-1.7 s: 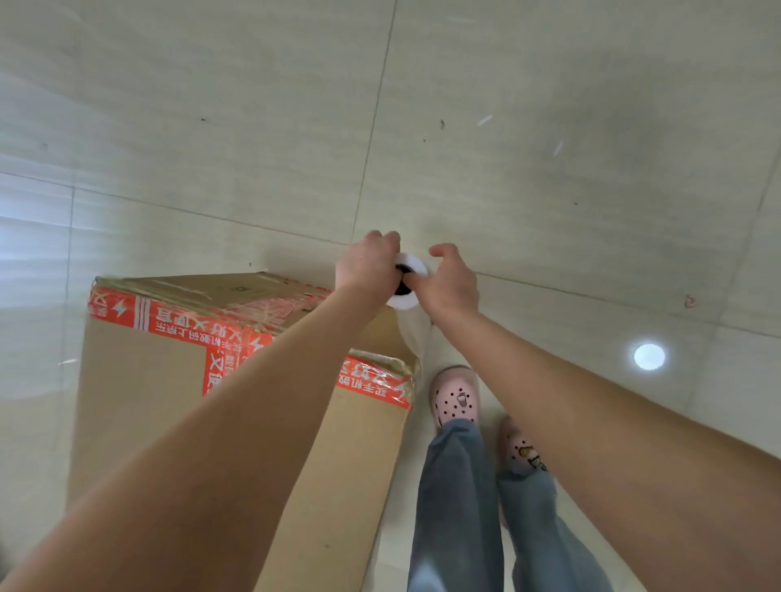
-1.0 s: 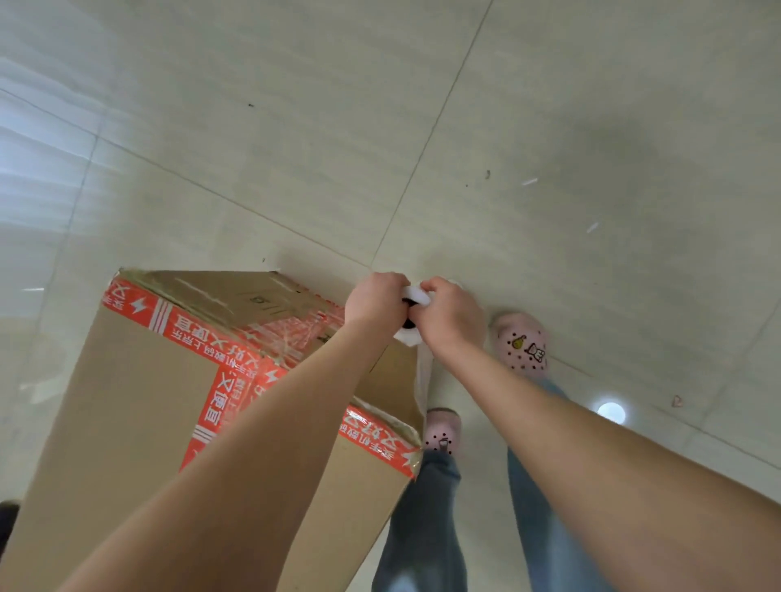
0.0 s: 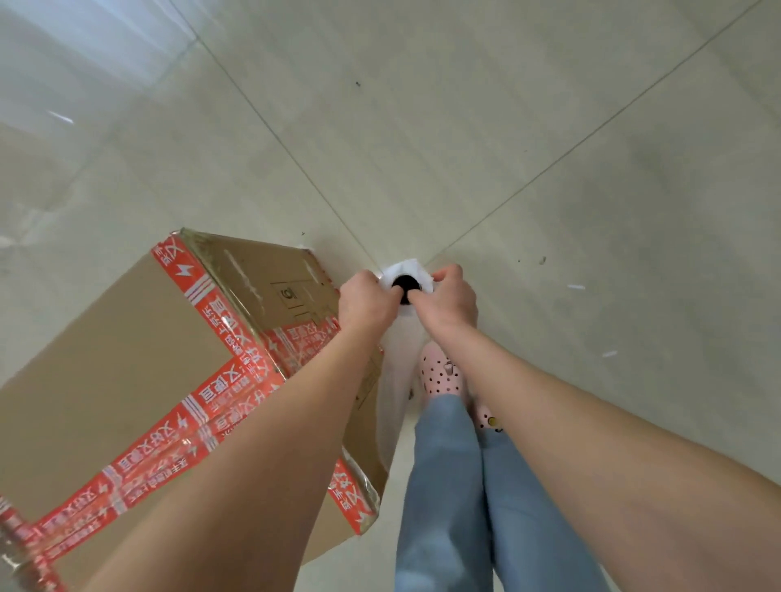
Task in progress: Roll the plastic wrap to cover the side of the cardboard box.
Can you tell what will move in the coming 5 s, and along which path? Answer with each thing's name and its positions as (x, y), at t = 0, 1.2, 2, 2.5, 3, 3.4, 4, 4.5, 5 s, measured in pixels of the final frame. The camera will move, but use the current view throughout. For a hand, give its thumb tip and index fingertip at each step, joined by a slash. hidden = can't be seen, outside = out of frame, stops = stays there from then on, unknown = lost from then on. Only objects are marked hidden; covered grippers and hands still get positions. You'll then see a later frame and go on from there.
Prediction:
roll of clear plastic wrap: (405, 288) (348, 224) (308, 175) (259, 174) (231, 161) (201, 170) (172, 180) (150, 178) (116, 167)
left hand: (397, 286)/(383, 297) (332, 213)/(328, 203) (286, 169)/(284, 167) (248, 178)/(235, 183) (215, 164)/(219, 168) (193, 173)/(186, 178) (163, 188)/(177, 193) (135, 177)/(136, 174) (117, 175)/(112, 186)
right hand: (413, 291)/(430, 277) (356, 219)/(357, 206) (315, 165)/(307, 157) (262, 172)/(273, 160) (233, 147)/(234, 136) (194, 162)/(215, 156) (159, 169)/(181, 155) (138, 164)/(147, 154) (112, 153)/(113, 144)

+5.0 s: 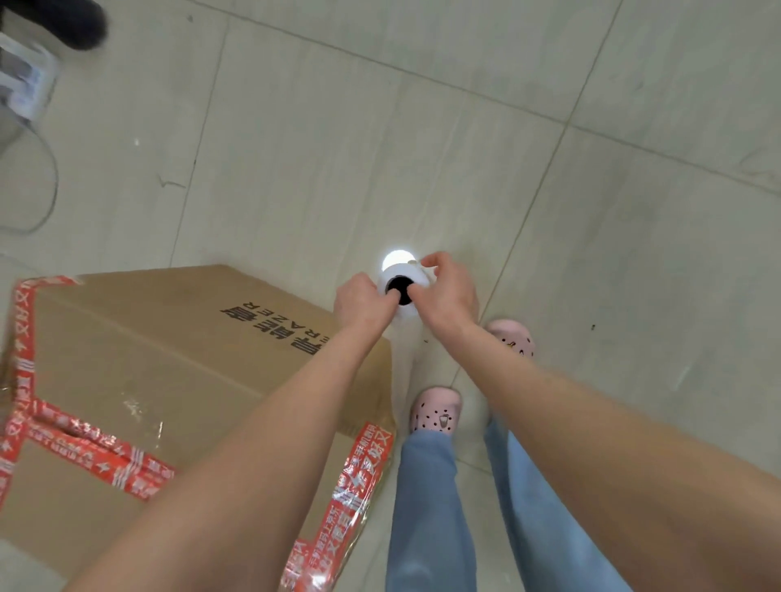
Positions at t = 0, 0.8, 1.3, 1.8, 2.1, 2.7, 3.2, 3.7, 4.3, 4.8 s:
roll of clear plastic wrap: (402, 290) (368, 262) (368, 250) (310, 215) (297, 213) (240, 219) (205, 201) (183, 201) (141, 213) (144, 213)
left hand: (394, 291)/(381, 302) (363, 268)/(361, 277) (348, 239)/(350, 228) (304, 218)/(294, 216) (276, 212)/(289, 208) (224, 220)/(230, 209) (199, 211)/(206, 217) (167, 207)/(174, 200) (136, 220)/(145, 229) (136, 221)/(139, 228)
right hand: (414, 286)/(421, 263) (381, 250)/(374, 233) (364, 230)/(366, 223) (316, 204)/(311, 187) (297, 197)/(290, 184) (235, 207)/(240, 195) (194, 186)/(219, 170) (183, 186)/(178, 186) (131, 195)/(140, 193) (128, 200)/(140, 190)

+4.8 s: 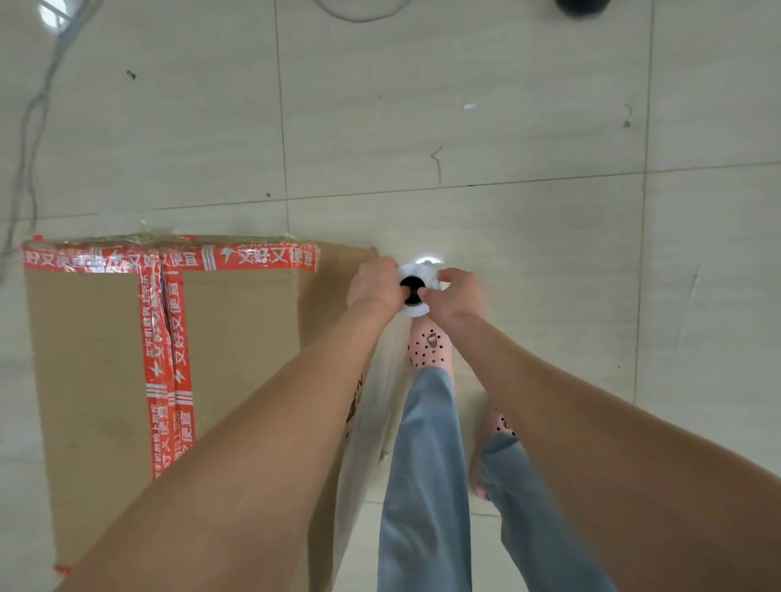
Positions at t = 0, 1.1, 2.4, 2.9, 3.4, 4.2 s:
roll of clear plastic wrap: (414, 290) (383, 225) (340, 177) (329, 141) (306, 121) (273, 119)
left hand: (402, 283)/(395, 275) (377, 225)/(365, 241) (328, 167)/(337, 171) (323, 142)/(320, 146) (291, 128)/(291, 132) (255, 112)/(255, 98)
right hand: (422, 287)/(435, 270) (395, 221)/(408, 202) (344, 169)/(359, 164) (331, 134)/(349, 127) (300, 109)/(332, 108) (270, 111)/(273, 110)

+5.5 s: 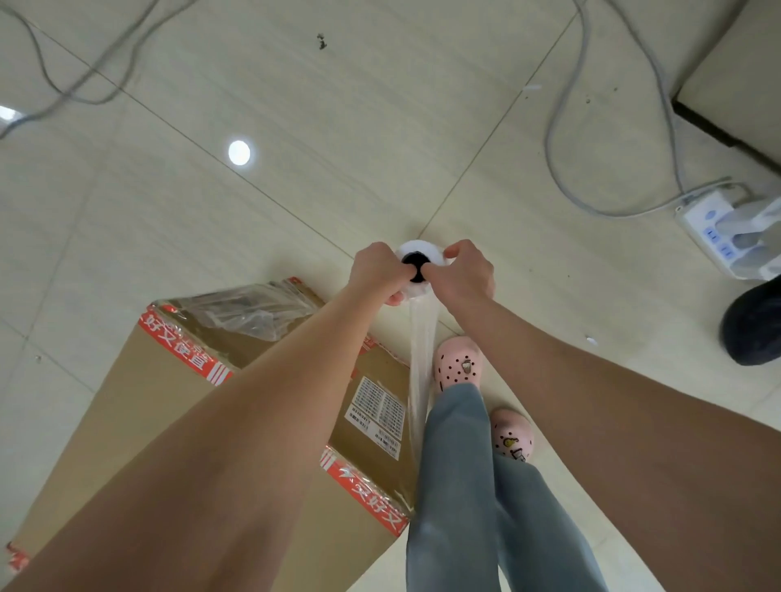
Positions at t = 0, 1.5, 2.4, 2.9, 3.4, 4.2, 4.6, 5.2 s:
roll of clear plastic wrap: (417, 267) (304, 214) (240, 241) (220, 233) (204, 221) (162, 250) (158, 258) (133, 238)
left hand: (406, 268)/(397, 273) (289, 216)/(298, 221) (226, 245)/(235, 238) (210, 238)/(206, 239) (190, 225)/(201, 222) (147, 253)/(154, 255) (132, 259)/(139, 249) (116, 244)/(126, 234)
right hand: (428, 264)/(445, 252) (309, 209)/(314, 200) (240, 235)/(242, 228) (210, 222)/(220, 203) (197, 210)/(200, 190) (152, 250)/(176, 226) (145, 255)/(162, 232) (122, 229)/(126, 216)

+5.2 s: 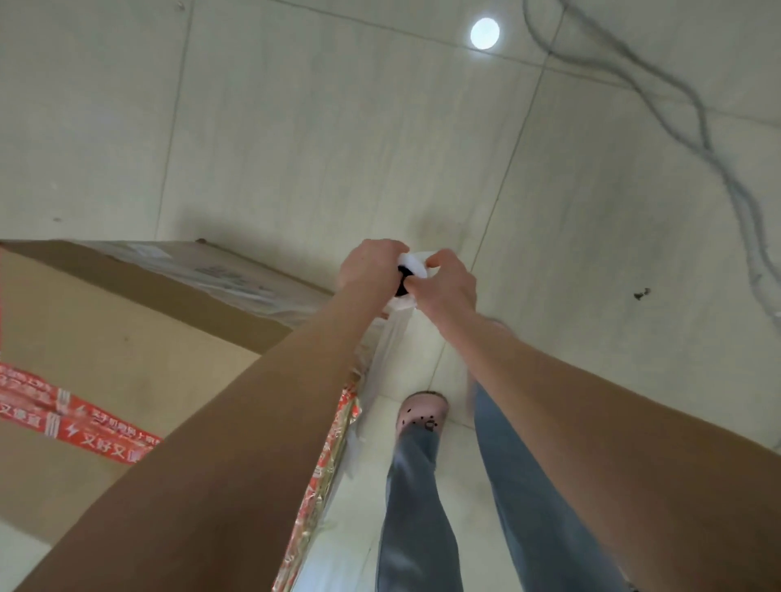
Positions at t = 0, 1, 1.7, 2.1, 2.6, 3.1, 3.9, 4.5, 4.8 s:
roll of clear plastic wrap: (404, 281) (365, 227) (327, 191) (293, 171) (293, 165) (225, 152) (158, 155) (149, 148) (123, 157)
left hand: (392, 266)/(403, 251) (347, 212)/(348, 201) (311, 176)/(310, 164) (288, 176)/(274, 186) (273, 156)/(270, 152) (223, 158)/(213, 164) (150, 163)/(159, 175) (142, 156)/(139, 145) (108, 167)/(108, 171)
right hand: (412, 277)/(425, 264) (367, 219)/(376, 203) (327, 178)/(338, 162) (301, 160)/(315, 147) (295, 148)/(300, 138) (222, 134)/(233, 127) (143, 136)/(158, 131) (143, 139)/(139, 139) (96, 141)/(132, 131)

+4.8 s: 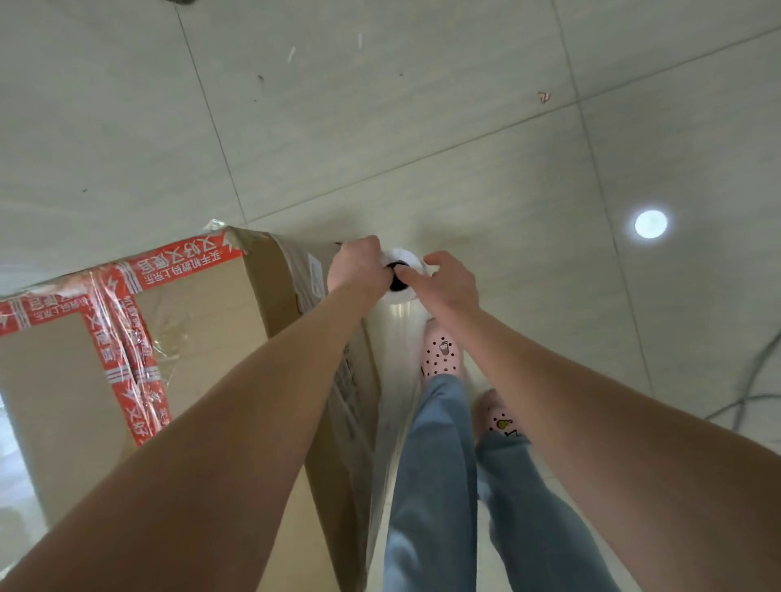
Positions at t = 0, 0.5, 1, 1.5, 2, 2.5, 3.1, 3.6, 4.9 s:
roll of clear plastic wrap: (398, 276) (368, 242) (350, 230) (341, 214) (295, 189) (288, 194) (253, 160) (204, 152) (147, 157)
left hand: (379, 265)/(374, 259) (358, 235)/(366, 211) (335, 229)/(333, 232) (320, 203)/(332, 204) (279, 185)/(278, 185) (269, 185)/(283, 186) (232, 157)/(236, 147) (203, 161)/(205, 171) (133, 165)/(142, 167)
right hand: (399, 265)/(424, 257) (378, 246)/(381, 234) (348, 223)/(374, 215) (344, 214)/(357, 207) (302, 181)/(296, 178) (280, 172)/(281, 175) (244, 147)/(257, 143) (200, 142)/(219, 136) (130, 141)/(144, 134)

